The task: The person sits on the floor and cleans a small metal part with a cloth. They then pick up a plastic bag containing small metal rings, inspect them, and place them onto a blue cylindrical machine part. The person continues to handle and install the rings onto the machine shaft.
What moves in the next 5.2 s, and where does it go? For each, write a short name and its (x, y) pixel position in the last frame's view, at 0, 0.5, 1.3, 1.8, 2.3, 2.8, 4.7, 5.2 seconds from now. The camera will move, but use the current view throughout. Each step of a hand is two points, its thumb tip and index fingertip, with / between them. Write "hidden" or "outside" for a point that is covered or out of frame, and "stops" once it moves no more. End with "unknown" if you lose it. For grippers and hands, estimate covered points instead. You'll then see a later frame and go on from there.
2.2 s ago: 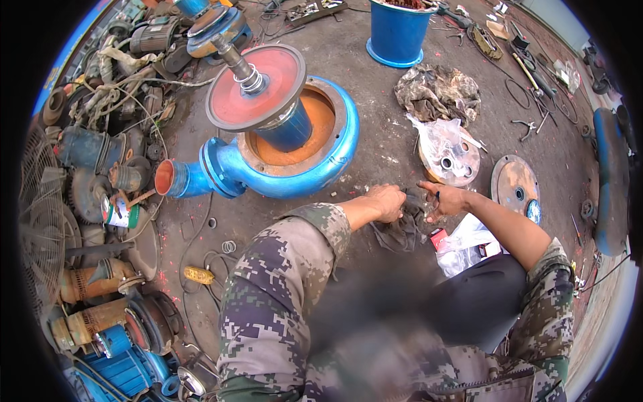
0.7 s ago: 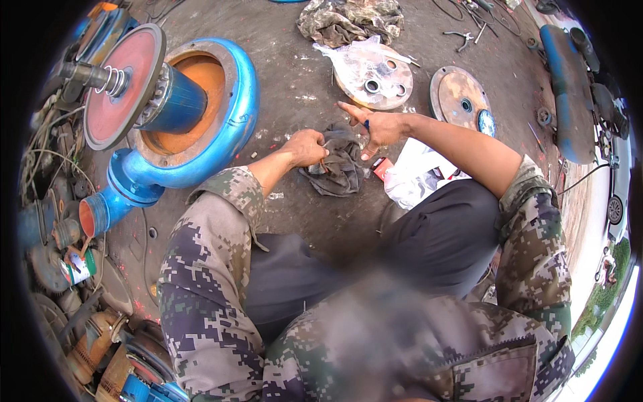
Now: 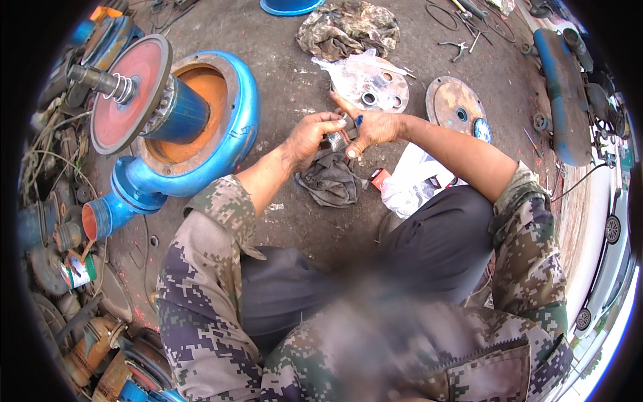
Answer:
small silvery patterned scrap: (335, 142) (338, 145) (338, 138) (338, 134) (355, 135) hidden hidden hidden
left hand: (340, 122)/(345, 124) (349, 128)/(343, 124) (333, 115)/(320, 109) (346, 116)/(337, 105) (359, 128)/(359, 121) (331, 149)/(329, 145) unknown
right hand: (347, 163)/(335, 95) (347, 159)/(329, 88) (358, 150)/(330, 81) (345, 151)/(334, 75) (357, 154)/(337, 92) (355, 161)/(336, 120) (352, 156)/(342, 127) (369, 163)/(359, 134)

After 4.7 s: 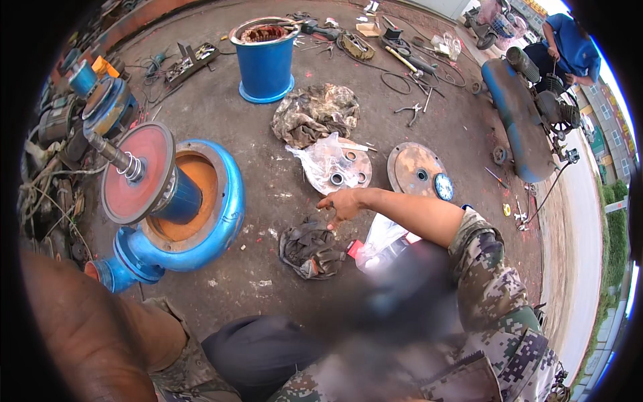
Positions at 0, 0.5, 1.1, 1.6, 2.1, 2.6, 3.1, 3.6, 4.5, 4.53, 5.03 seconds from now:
left hand: outside (162, 353)/(142, 272) (183, 332)/(142, 173) (300, 206)/(298, 199) (294, 268)/(290, 263) (298, 275)/(294, 269) (293, 259)/(286, 248) (292, 254)/(287, 245) (287, 247)/(284, 241) (288, 246)/(285, 241) (289, 244)/(291, 236)
right hand: (330, 233)/(319, 207) (345, 237)/(333, 212) (340, 231)/(329, 209) (334, 240)/(315, 217) (325, 245)/(304, 231) (321, 236)/(316, 235) (316, 231)/(310, 228) (310, 238)/(304, 230) (312, 232)/(304, 223) (313, 231)/(306, 222) (310, 239)/(298, 222)

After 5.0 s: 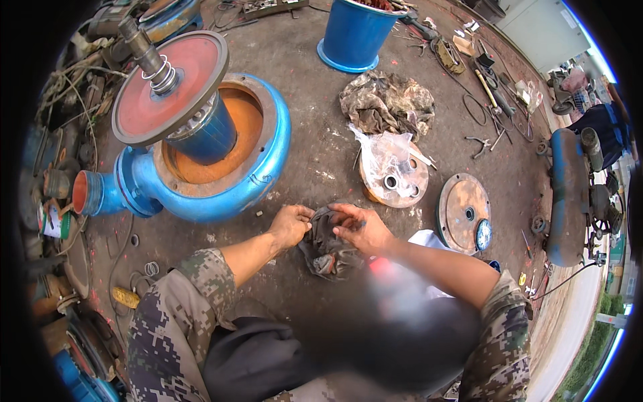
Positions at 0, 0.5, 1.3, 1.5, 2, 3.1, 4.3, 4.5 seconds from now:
small silvery patterned scrap: hidden hidden (318, 218) (314, 216) (310, 217) hidden (332, 125) (324, 131)
left hand: (309, 226)/(314, 218) (308, 223)/(308, 215) (320, 220)/(318, 211) (316, 218)/(312, 210) (314, 217)/(309, 211) (370, 202)/(368, 184) (337, 133)/(334, 121) (326, 135)/(329, 127)
right hand: (336, 232)/(330, 209) (350, 279)/(334, 273) (334, 238)/(326, 218) (330, 239)/(321, 212) (329, 232)/(324, 216) (365, 196)/(383, 131) (364, 185)/(349, 118) (365, 187)/(342, 133)

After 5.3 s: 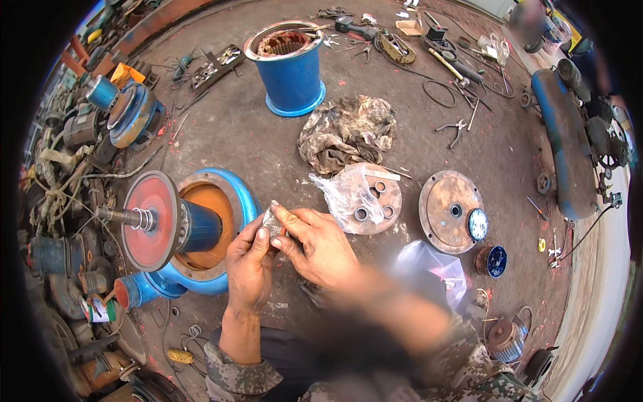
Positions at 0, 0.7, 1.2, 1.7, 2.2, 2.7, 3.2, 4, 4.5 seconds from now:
small silvery patterned scrap: (272, 224) (291, 220) (307, 239) (297, 228) hidden hidden hidden hidden hidden
white plastic bag with red boxes: (430, 271) (430, 271) (430, 271) (430, 271) (430, 271) (430, 271) (430, 271) (430, 271) (406, 282)
left hand: (261, 227)/(272, 214) (284, 224)/(279, 224) (298, 236)/(301, 226) (288, 226)/(291, 219) (322, 271)/(319, 261) (331, 259)/(329, 241) (335, 290)/(340, 276) (328, 314)/(330, 304) (333, 334)/(339, 322)
right hand: (281, 245)/(277, 211) (297, 235)/(311, 226) (342, 174)/(341, 166) (298, 241)/(292, 216) (322, 193)/(321, 173) (293, 259)/(285, 247) (308, 225)/(298, 214) (451, 155)/(453, 142) (415, 298)/(409, 268)

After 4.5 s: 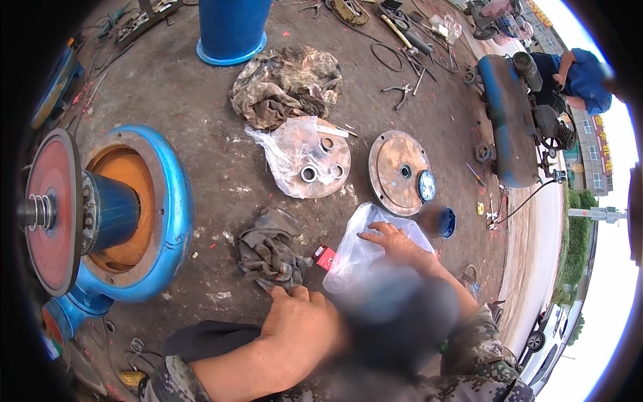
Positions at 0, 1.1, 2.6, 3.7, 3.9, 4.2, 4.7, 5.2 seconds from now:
white plastic bag with red boxes: (370, 249) (391, 252) (386, 247) stops
left hand: (310, 325)/(312, 309) (321, 323)/(318, 304) (313, 321)/(293, 288) (355, 292)/(339, 269) (341, 293)/(327, 268) (338, 297)/(325, 269) (336, 296)/(324, 267) (340, 293)/(329, 262)
right hand: (374, 265)/(364, 233) (397, 280)/(389, 270) (335, 201)/(330, 198) (365, 210)/(358, 204) (356, 208)/(348, 201) (339, 208)/(331, 199) (345, 226)/(338, 220) (314, 187)/(298, 162)

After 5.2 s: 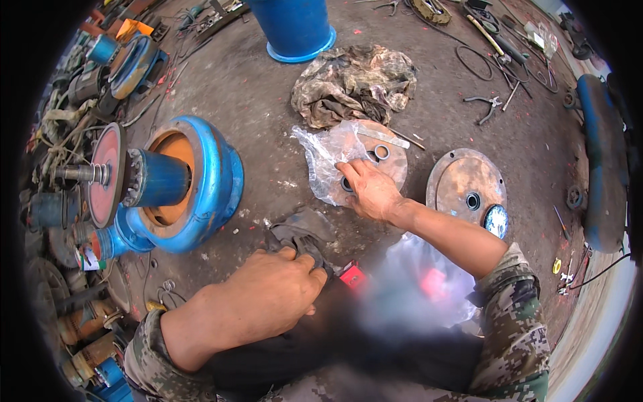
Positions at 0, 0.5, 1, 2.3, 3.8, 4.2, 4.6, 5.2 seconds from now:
metal seal ring: (347, 184) (354, 176) (348, 181) (322, 183) (330, 172) (318, 169) (318, 175) (297, 155)
black seal ring: hidden (358, 174) (354, 176) (334, 178) (356, 165) (353, 161) (352, 164) (358, 166)
left hand: (306, 312)/(311, 278) (309, 313)/(314, 280) (321, 248)/(316, 209) (334, 201)/(323, 166) (338, 201)/(330, 153) (323, 200)/(318, 150) (323, 205)/(323, 155) (282, 157)/(293, 141)
right hand: (357, 196)/(343, 168) (358, 183)/(355, 155) (360, 184)/(347, 157) (335, 205)/(339, 145) (367, 184)/(360, 136) (369, 175)/(353, 132) (376, 174)/(353, 135) (380, 162)/(353, 143)

